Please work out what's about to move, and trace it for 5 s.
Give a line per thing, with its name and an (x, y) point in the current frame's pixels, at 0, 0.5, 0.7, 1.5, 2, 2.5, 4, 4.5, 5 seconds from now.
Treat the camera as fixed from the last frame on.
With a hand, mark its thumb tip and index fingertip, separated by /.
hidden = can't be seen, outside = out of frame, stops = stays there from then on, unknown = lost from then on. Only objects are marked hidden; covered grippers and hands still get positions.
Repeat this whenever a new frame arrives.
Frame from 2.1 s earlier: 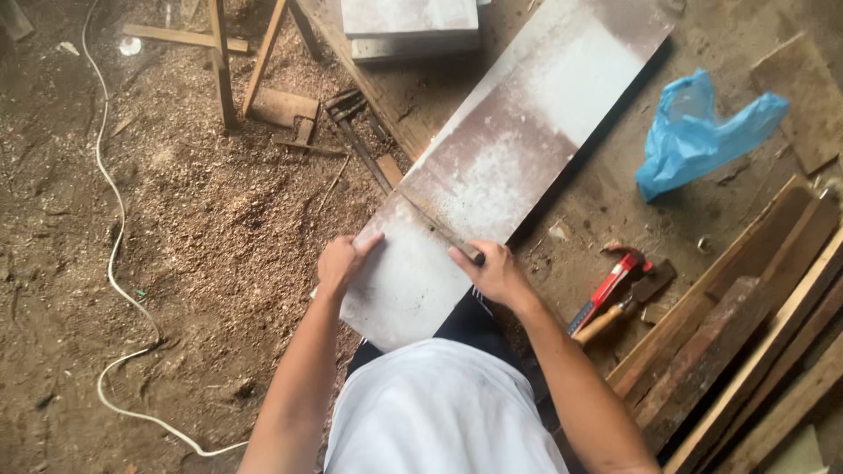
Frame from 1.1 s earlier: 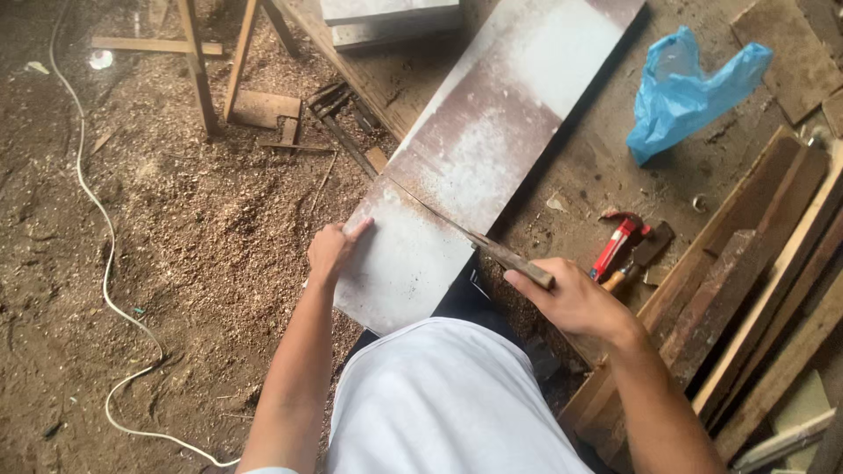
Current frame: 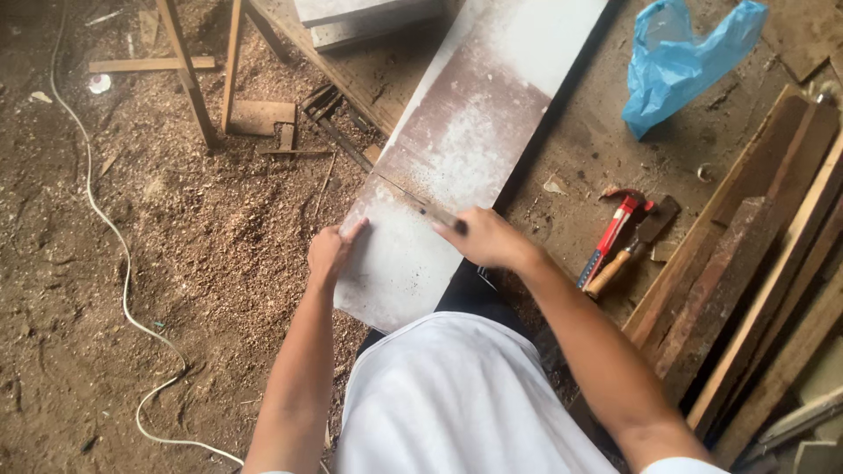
hand saw with wooden handle: (425, 208) (419, 209) (452, 228) (437, 227) (423, 212) (473, 236) (469, 232) (424, 207) (453, 228)
long white and brown board: (462, 138) (463, 143) (463, 142) (489, 147) (482, 141) (470, 141) (458, 144) stops
right hand: (441, 231)/(470, 254) (423, 226)/(448, 245) (479, 261)/(511, 277) (446, 247)/(463, 242) (442, 233)/(454, 237) (507, 270)/(523, 281) (498, 269)/(515, 282) (434, 228)/(448, 232) (482, 255)/(485, 256)

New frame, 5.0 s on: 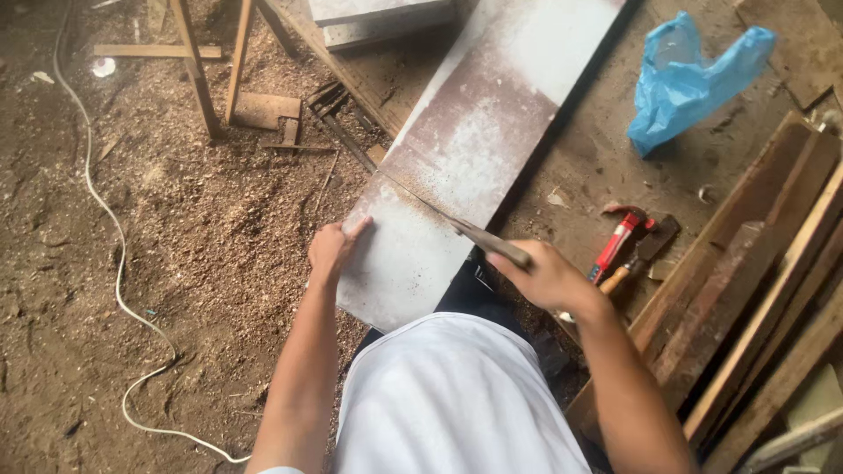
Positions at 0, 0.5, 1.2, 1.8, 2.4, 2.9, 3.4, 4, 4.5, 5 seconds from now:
hand saw with wooden handle: (464, 229) (505, 258) (510, 265) (503, 253) (446, 214) (451, 216) (487, 254) (488, 253) (430, 205) (479, 241)
right hand: (492, 259)/(494, 259) (538, 310)/(555, 317) (541, 309)/(557, 321) (530, 296)/(528, 293) (468, 248)/(485, 258) (470, 244)/(482, 255) (518, 305)/(542, 319) (514, 304)/(538, 319) (435, 228)/(454, 236) (504, 286)/(507, 291)

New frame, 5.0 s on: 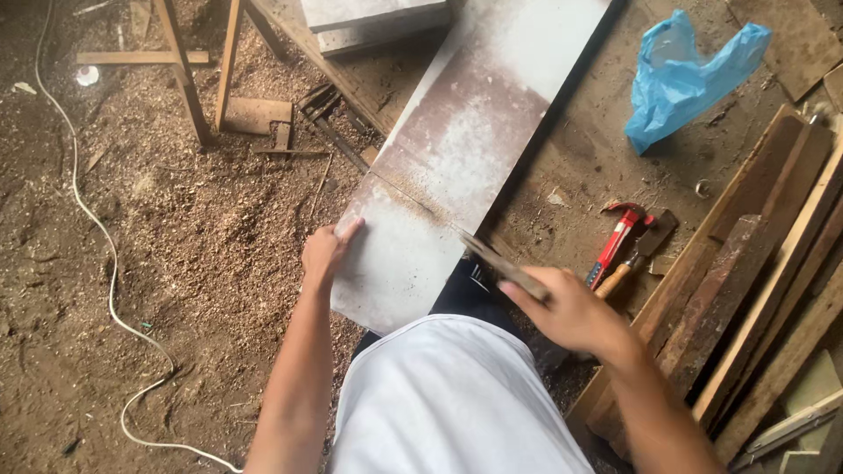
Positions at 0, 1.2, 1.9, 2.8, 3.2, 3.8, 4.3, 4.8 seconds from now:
hand saw with wooden handle: (478, 248) (503, 251) (472, 247) (521, 269) (469, 230) (459, 241) (432, 242) (446, 246)
left hand: (361, 223)/(343, 245) (360, 220)/(342, 242) (363, 221)/(343, 231) (363, 218)/(344, 240) (360, 219)/(343, 234) (358, 285)/(353, 286) (340, 280)/(332, 286) (345, 279)/(329, 284)
right hand: (505, 292)/(507, 297) (532, 293)/(545, 308) (497, 294)/(516, 306) (548, 319)/(557, 330) (501, 255)/(526, 265) (494, 280)/(508, 276) (460, 271)/(466, 271) (469, 271)/(474, 278)

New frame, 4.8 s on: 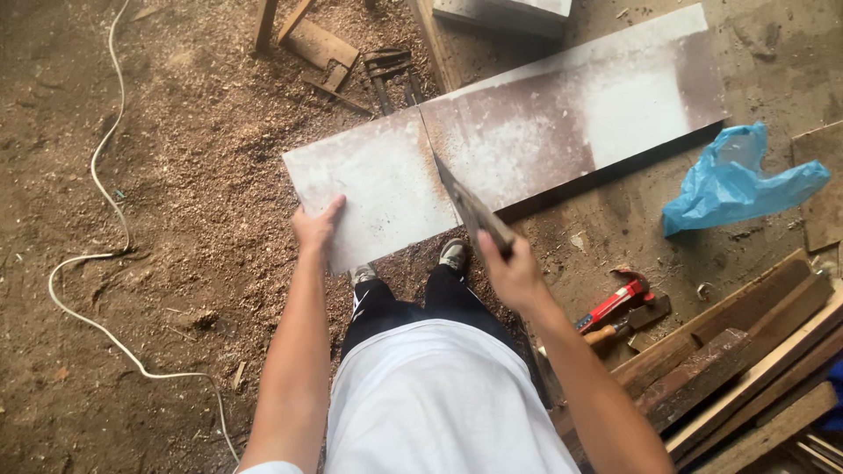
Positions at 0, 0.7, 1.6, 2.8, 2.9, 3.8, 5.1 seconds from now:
hand saw with wooden handle: (468, 203) (462, 205) (466, 197) (459, 188) (461, 194) (417, 157) (423, 138)
long white and brown board: (520, 138) (526, 138) (535, 157) (535, 154) (536, 153) (512, 141) (512, 141)
left hand: (345, 200)/(326, 200) (347, 198)/(329, 196) (353, 203)/(338, 201) (355, 243)/(346, 242) (353, 238)/(343, 237) (311, 176)/(295, 183) (452, 144)/(447, 166)
right hand: (479, 235)/(477, 245) (469, 234)/(470, 246) (467, 222)/(474, 251) (456, 205)/(460, 222) (478, 203)/(469, 209) (473, 164)/(492, 125) (469, 152)/(487, 110)

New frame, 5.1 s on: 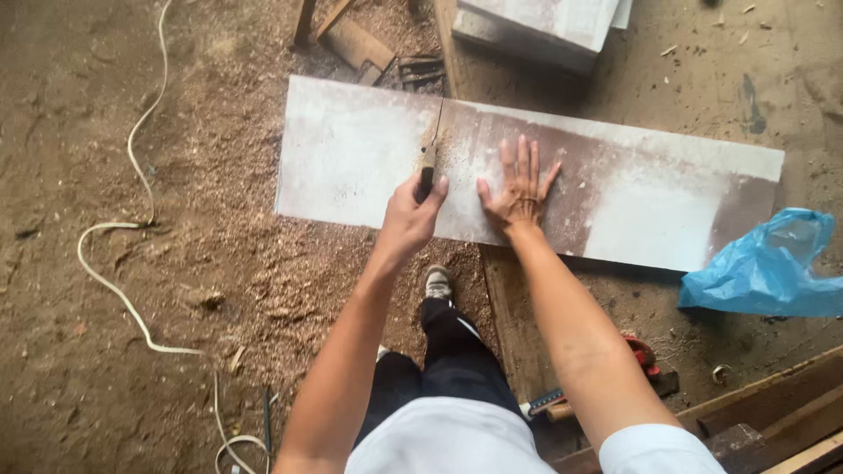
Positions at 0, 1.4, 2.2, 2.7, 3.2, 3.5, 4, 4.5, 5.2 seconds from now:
hand saw with wooden handle: (428, 158) (424, 150) (408, 202) (421, 145) (432, 150) (417, 180) (423, 137) (412, 153) (403, 186)
long white and brown board: (527, 176) (520, 160) (514, 162) (514, 151) (508, 161) (509, 161) (511, 146) (511, 156) (517, 159)
left hand: (449, 172)/(443, 194) (435, 181)/(433, 202) (421, 227)/(413, 253) (436, 175)/(429, 198) (446, 159)/(443, 181) (431, 208)/(421, 229) (437, 158)/(437, 173) (423, 170)/(418, 194) (414, 221)/(409, 243)
right hand: (479, 179)/(505, 139) (481, 174)/(504, 134) (475, 164)/(501, 127) (477, 161)/(500, 122) (475, 159)/(499, 122) (476, 160)/(500, 123) (477, 167)/(496, 130) (476, 174)/(512, 130) (485, 169)/(514, 129)

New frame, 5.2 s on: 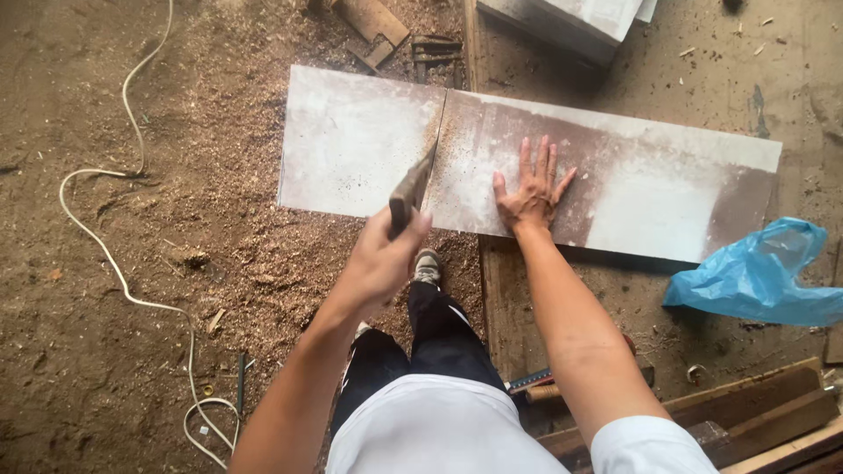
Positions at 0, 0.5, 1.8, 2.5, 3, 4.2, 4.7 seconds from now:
hand saw with wooden handle: (412, 184) (431, 168) (437, 153) (436, 140) (427, 178) (440, 191) (443, 198)
long white and brown board: (529, 169) (531, 175) (526, 170) (528, 169) (534, 181) (541, 175) (541, 181)
left hand: (421, 221)/(414, 244) (445, 194)/(438, 214) (458, 167)/(452, 178) (458, 144)/(452, 159) (450, 183)/(445, 194) (457, 230)/(449, 243) (472, 222)/(459, 242)

